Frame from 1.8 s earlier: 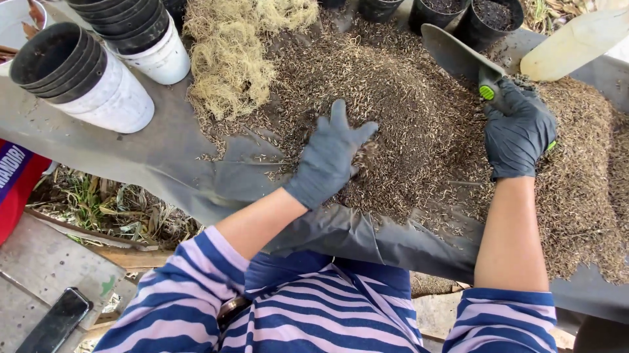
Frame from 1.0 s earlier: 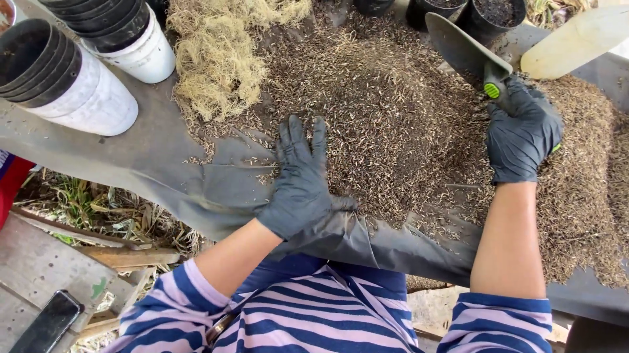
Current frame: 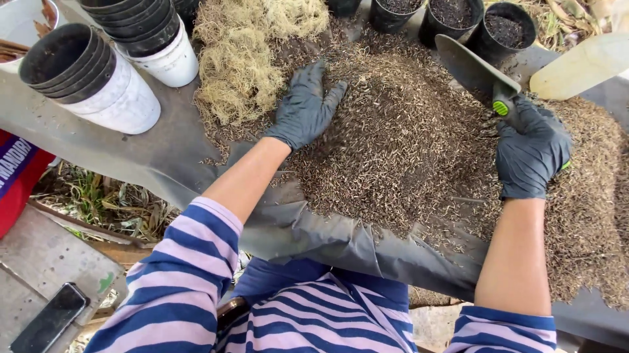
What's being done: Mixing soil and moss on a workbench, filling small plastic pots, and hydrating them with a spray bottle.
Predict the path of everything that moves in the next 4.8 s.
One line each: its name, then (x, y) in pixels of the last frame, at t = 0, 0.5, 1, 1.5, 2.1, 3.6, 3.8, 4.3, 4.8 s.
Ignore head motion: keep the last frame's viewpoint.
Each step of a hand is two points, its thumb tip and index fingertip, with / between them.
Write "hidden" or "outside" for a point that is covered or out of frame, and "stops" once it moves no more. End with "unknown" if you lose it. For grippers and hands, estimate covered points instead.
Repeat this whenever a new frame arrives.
garden trowel with green-accented handle: (490, 84) (492, 81) (488, 82) (491, 81) (499, 83) (486, 111) (481, 115) (455, 93) (464, 80)
left hand: (341, 84)/(324, 60) (376, 40)/(389, 24) (344, 78)/(342, 54) (413, 75)/(422, 61) (413, 136)/(424, 116) (351, 88)/(340, 56) stops
right hand: (505, 106)/(518, 93) (506, 106)/(519, 93) (502, 105)/(512, 96) (505, 110)/(520, 94) (510, 106)/(527, 94) (499, 143)/(517, 118) (481, 157)/(507, 127) (472, 143)/(481, 108) (466, 105)/(488, 92)

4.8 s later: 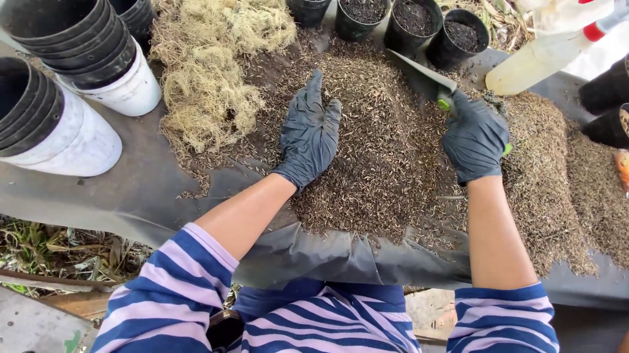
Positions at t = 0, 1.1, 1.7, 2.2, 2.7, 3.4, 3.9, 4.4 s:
garden trowel with green-accented handle: (435, 84) (449, 81) (459, 75) (414, 204) (372, 198) (422, 234) (410, 145) (445, 204)
left hand: (337, 100)/(322, 69) (381, 97)/(389, 108) (375, 77)/(390, 62) (318, 84)/(327, 66) (280, 83)/(316, 68) (289, 80)/(316, 71) (288, 79)/(324, 72) (301, 121)/(299, 95)
right hand: (441, 107)/(457, 94) (472, 117)/(471, 87) (468, 110)/(480, 88) (430, 216)/(443, 206) (398, 199)/(405, 190) (453, 227)/(437, 218) (431, 152)/(437, 146) (492, 243)/(476, 220)

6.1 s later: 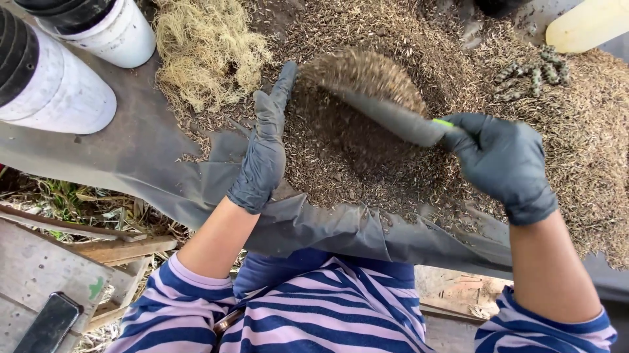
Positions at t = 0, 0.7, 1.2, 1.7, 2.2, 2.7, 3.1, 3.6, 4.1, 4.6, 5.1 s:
garden trowel with green-accented handle: (406, 122) (461, 181) (461, 201) (413, 198) (399, 153) (481, 59) (479, 61) (489, 63) (487, 52) (479, 58) (491, 50)
pile of dark soil and rice husk mix: (369, 108) (375, 103) (373, 106) (373, 105) (376, 109) (384, 106) (390, 109) (389, 117) (388, 114) (377, 115) (386, 113)
left hand: (256, 101)/(290, 70) (258, 106)/(292, 72) (257, 105)/(291, 74) (241, 106)/(288, 72) (247, 111)/(278, 63) (324, 99)/(301, 68) (368, 53)/(363, 12) (417, 54)/(412, 20) (385, 28)/outside (363, 28)/(346, 5) (347, 5)/outside
right hand: (449, 133)/(443, 125) (525, 202)/(523, 176) (535, 225)/(480, 204) (442, 212)/(431, 184) (447, 148)/(440, 145) (499, 87)/(483, 115) (517, 83)/(499, 95) (500, 86)/(515, 90) (494, 82)/(517, 88) (503, 91)/(501, 95) (498, 79)/(519, 84)

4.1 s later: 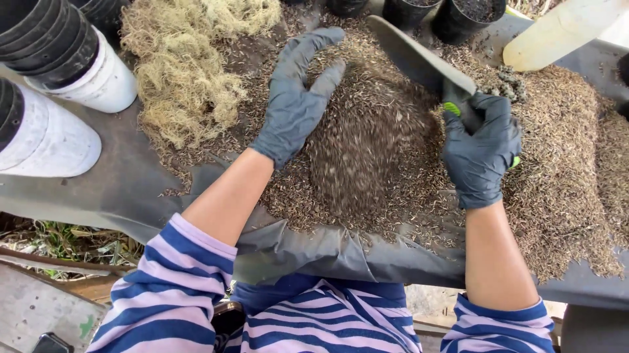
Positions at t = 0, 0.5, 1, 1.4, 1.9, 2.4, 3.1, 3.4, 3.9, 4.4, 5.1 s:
garden trowel with green-accented handle: (440, 78) (438, 83) (444, 77) (430, 44) (399, 51) (455, 53) (418, 70) (407, 34) (348, 32) (398, 48) (536, 107)
pile of dark soil and rice husk mix: (356, 139) (350, 139) (354, 138) (352, 136) (350, 134) (359, 140) (346, 144) (348, 141) (348, 139) (346, 146) (359, 154)
left hand: (340, 66)/(338, 35) (323, 65)/(311, 44) (306, 47)/(316, 29) (289, 44)/(279, 29) (297, 35)/(280, 30) (317, 61)/(299, 37) (293, 41)/(314, 35) (257, 26)/(282, 14) (282, 51)/(272, 35) (262, 36)/(301, 34) (374, 132)/(390, 86)
right hand: (451, 104)/(471, 109) (463, 111)/(462, 114) (454, 102)/(472, 106) (459, 62)/(453, 57) (398, 78)/(404, 66) (467, 78)/(484, 69) (434, 106)/(442, 96) (431, 60)/(440, 53) (369, 50)/(375, 33) (427, 74)/(437, 61) (531, 153)/(552, 156)

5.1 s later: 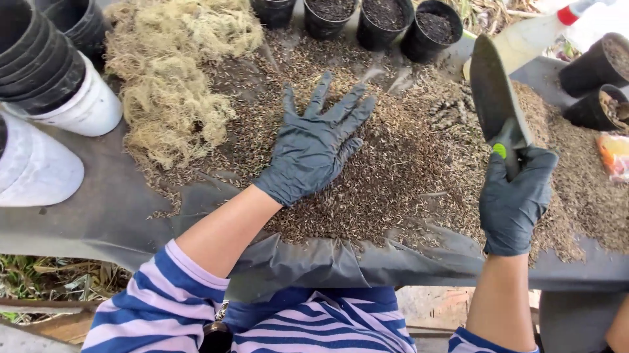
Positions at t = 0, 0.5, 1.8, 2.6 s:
garden trowel with green-accented handle: (499, 113) (462, 162) (455, 127) (430, 103)
left hand: (361, 141)/(374, 98) (340, 109)/(343, 78) (338, 99)/(324, 73) (299, 74)/(300, 55)
right hand: (500, 153)/(517, 154) (469, 187)/(480, 188) (454, 157)/(465, 160) (430, 139)/(453, 116)

